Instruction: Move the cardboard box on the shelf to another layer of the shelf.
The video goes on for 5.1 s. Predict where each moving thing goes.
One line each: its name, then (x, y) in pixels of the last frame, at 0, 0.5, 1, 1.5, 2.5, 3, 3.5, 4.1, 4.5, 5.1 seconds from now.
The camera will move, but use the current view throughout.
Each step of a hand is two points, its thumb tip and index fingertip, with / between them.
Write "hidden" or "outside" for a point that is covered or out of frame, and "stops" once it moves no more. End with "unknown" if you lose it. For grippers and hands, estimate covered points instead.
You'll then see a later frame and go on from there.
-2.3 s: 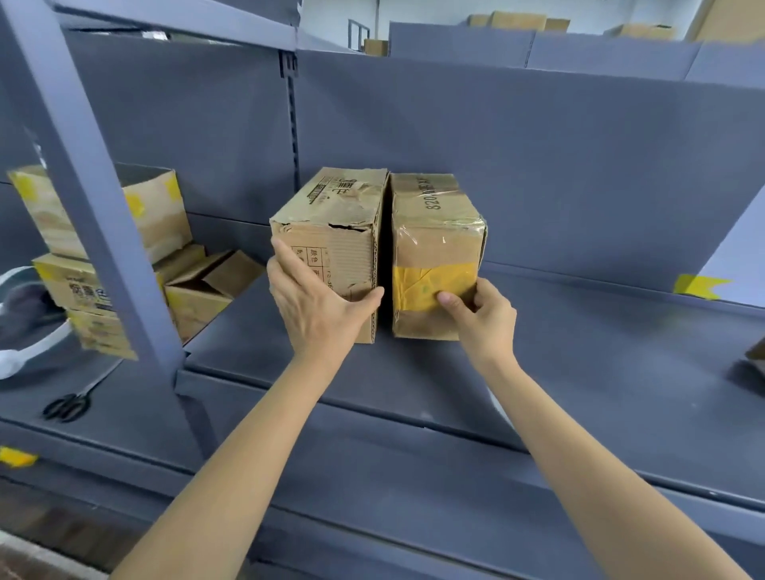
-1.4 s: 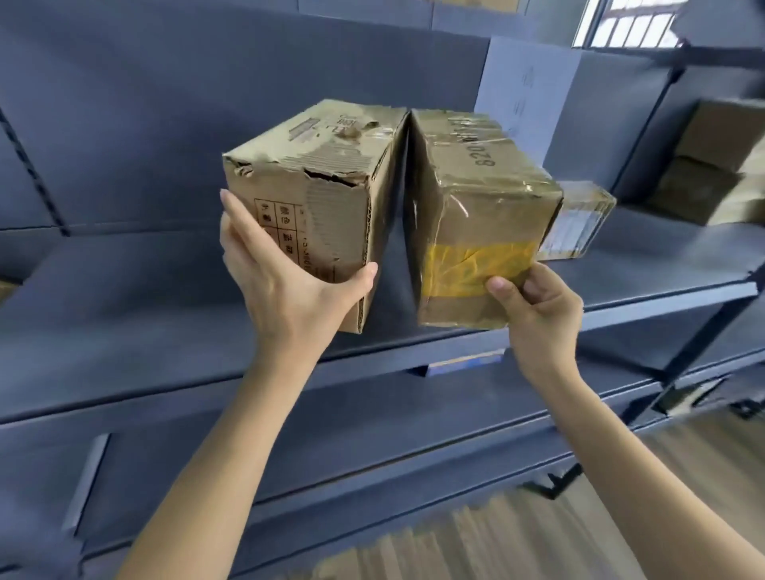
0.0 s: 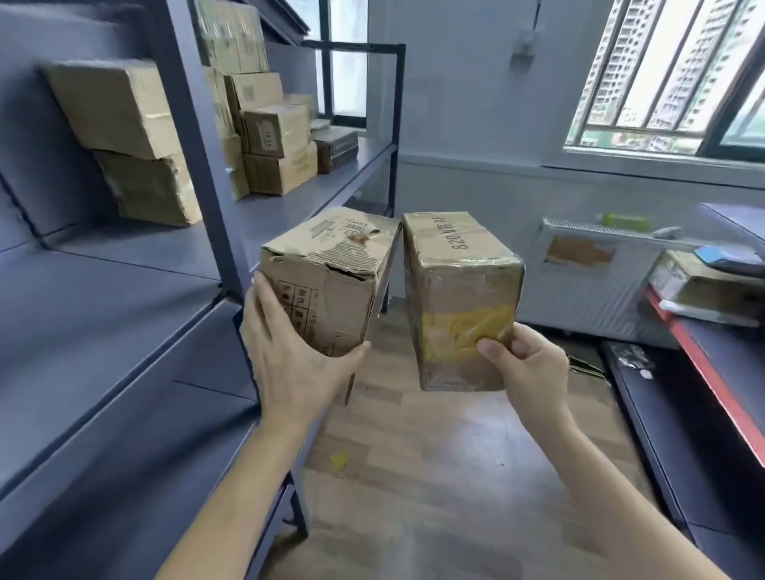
large torn cardboard box with printed text: (331, 287) (410, 228) (421, 181) (399, 151) (422, 143) (408, 157) (423, 151) (417, 144) (412, 140) (406, 129)
yellow-taped 820-XF cardboard box: (460, 299) (479, 240) (475, 183) (441, 144) (393, 119) (406, 116) stops
left hand: (369, 340)/(258, 265) (428, 265)/(366, 215) (436, 210)/(386, 174) (413, 177)/(370, 145) (428, 167)/(391, 138) (423, 160)/(372, 145) (423, 157)/(380, 154) (422, 145)/(385, 158) (396, 157)/(381, 155) (426, 138)/(372, 140)
right hand: (474, 340)/(479, 332) (484, 271)/(483, 266) (478, 213)/(479, 206) (446, 166)/(450, 170) (392, 134)/(386, 128) (397, 131)/(388, 144) (424, 131)/(402, 147) (417, 142)/(407, 148) (429, 135)/(403, 144) (404, 152)/(393, 136)

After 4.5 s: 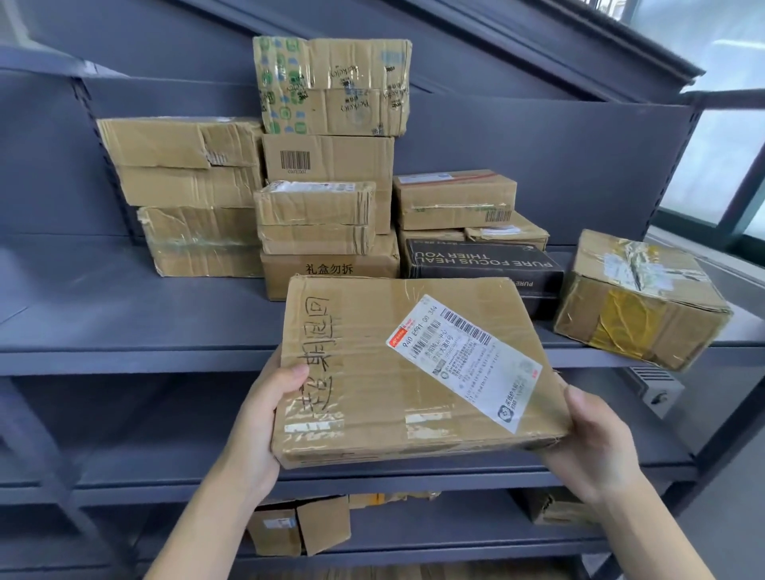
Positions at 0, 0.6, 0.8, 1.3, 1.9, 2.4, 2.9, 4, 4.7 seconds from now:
large torn cardboard box with printed text: (416, 368) (315, 313) (230, 309) outside (48, 36) (134, 65) (140, 69) (184, 73) (184, 73)
left hand: (315, 372)/(330, 344) (222, 397)/(236, 297) (162, 414)/(162, 302) outside outside outside/(78, 28) (94, 53)/(105, 50) (233, 206)/(239, 153) (487, 285)/(503, 225)
right hand: (578, 403)/(502, 362) (429, 381)/(422, 322) (370, 375)/(363, 313) (144, 235)/(219, 162) (139, 1)/outside (196, 47)/(228, 35) (207, 50)/(236, 31) (289, 193)/(321, 154) (583, 287)/(628, 244)

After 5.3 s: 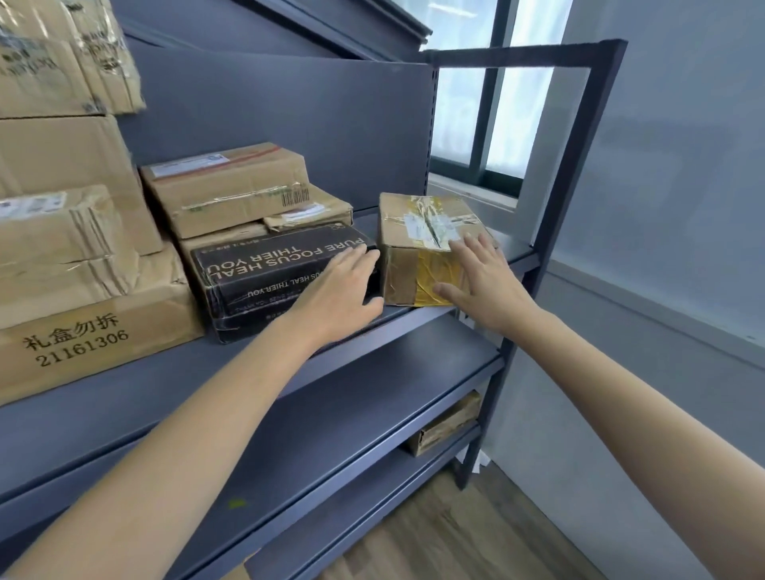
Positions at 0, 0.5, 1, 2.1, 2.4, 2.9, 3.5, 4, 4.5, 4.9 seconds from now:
yellow-taped 820-XF cardboard box: (433, 249) (433, 242) (453, 232) (251, 339) (314, 291) (342, 207) (289, 123) (318, 118) (305, 121) (286, 115)
Berkeley cardboard box with green and blue patterned tape: (62, 57) (62, 57) (62, 57) (62, 57) (62, 57) (62, 57) (62, 57) (62, 57) outside outside
left hand: (381, 293)/(375, 242) (362, 239)/(371, 237) (389, 235)/(383, 218) (12, 321)/outside (120, 281)/(75, 318) (273, 229)/(158, 205) (236, 143)/(127, 99) (221, 126)/(179, 86) (152, 121)/outside (141, 95)/outside
right hand: (433, 283)/(448, 236) (397, 272)/(415, 239) (438, 283)/(448, 240) (367, 327)/(352, 228) (407, 299)/(362, 211) (404, 200)/(397, 127) (332, 102)/(338, 61) (353, 108)/(360, 71) (349, 111)/(355, 76) (334, 108)/(335, 69)

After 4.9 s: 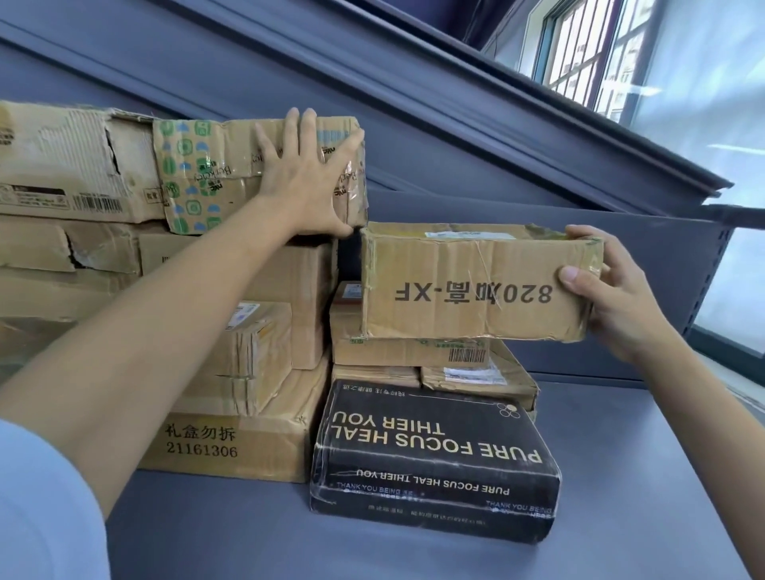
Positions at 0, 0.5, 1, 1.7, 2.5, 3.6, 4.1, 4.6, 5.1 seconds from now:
yellow-taped 820-XF cardboard box: (478, 282) (423, 273) stops
Berkeley cardboard box with green and blue patterned tape: (259, 175) (260, 163) (258, 164) (262, 166) (265, 164) (392, 129) (465, 260) (450, 389) (450, 385)
left hand: (356, 231)/(357, 124) (360, 214)/(350, 105) (355, 205)/(349, 107) (220, 192)/(186, 121) (221, 215)/(196, 175) (289, 172)/(248, 131) (333, 294)/(279, 244) (342, 416)/(302, 362) (366, 418)/(300, 359)
right hand: (549, 275)/(566, 232) (492, 265)/(504, 228) (447, 276)/(494, 198) (360, 215)/(394, 164) (341, 180)/(350, 173) (459, 186)/(478, 147) (549, 324)/(561, 265) (509, 440)/(545, 376) (482, 440)/(550, 370)

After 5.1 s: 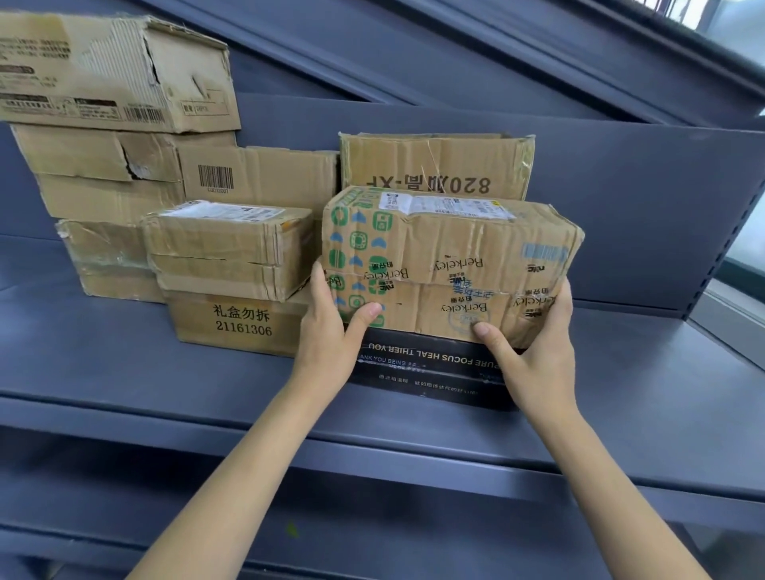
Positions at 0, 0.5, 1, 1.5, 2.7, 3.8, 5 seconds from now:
left hand: (376, 302)/(320, 251) (360, 329)/(316, 273) (357, 350)/(324, 292) (360, 372)/(319, 318) (300, 365)/(272, 325) (228, 347)/(185, 316) (179, 344)/(181, 306)
right hand: (476, 323)/(547, 265) (500, 325)/(504, 310) (490, 345)/(506, 310) (502, 352)/(518, 310) (530, 298)/(494, 294) (536, 317)/(505, 301) (513, 344)/(518, 344)

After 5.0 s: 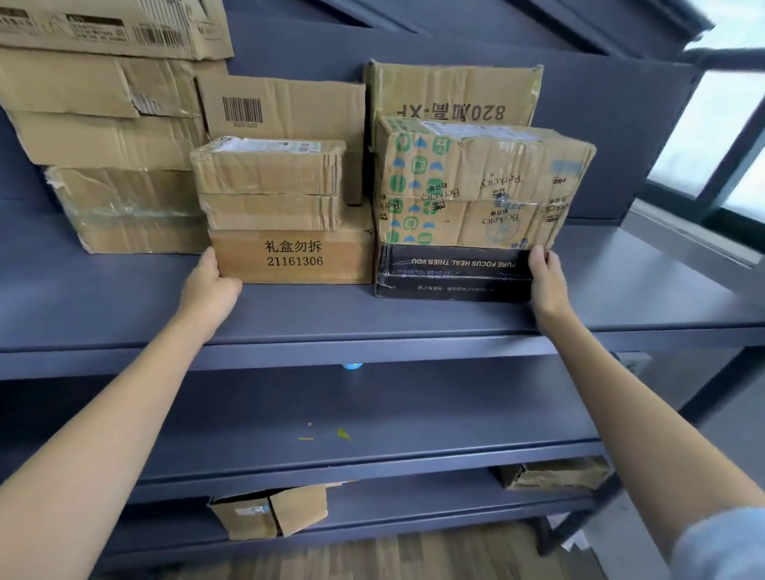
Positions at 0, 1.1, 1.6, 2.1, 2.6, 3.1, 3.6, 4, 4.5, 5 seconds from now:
left hand: (233, 284)/(219, 250) (242, 281)/(187, 226) (275, 260)/(232, 197) (237, 251)/(184, 187) (18, 161)/outside (90, 175)/(48, 126) (73, 147)/(72, 142) (75, 149)/(90, 156) (61, 145)/(74, 153) (53, 143)/(70, 149)
right hand: (533, 245)/(528, 248) (487, 204)/(538, 154) (414, 207)/(451, 145) (364, 227)/(385, 157) (233, 124)/(265, 61) (229, 129)/(279, 87) (260, 109)/(309, 85) (255, 101)/(297, 85) (248, 104)/(292, 77) (268, 111)/(299, 71)

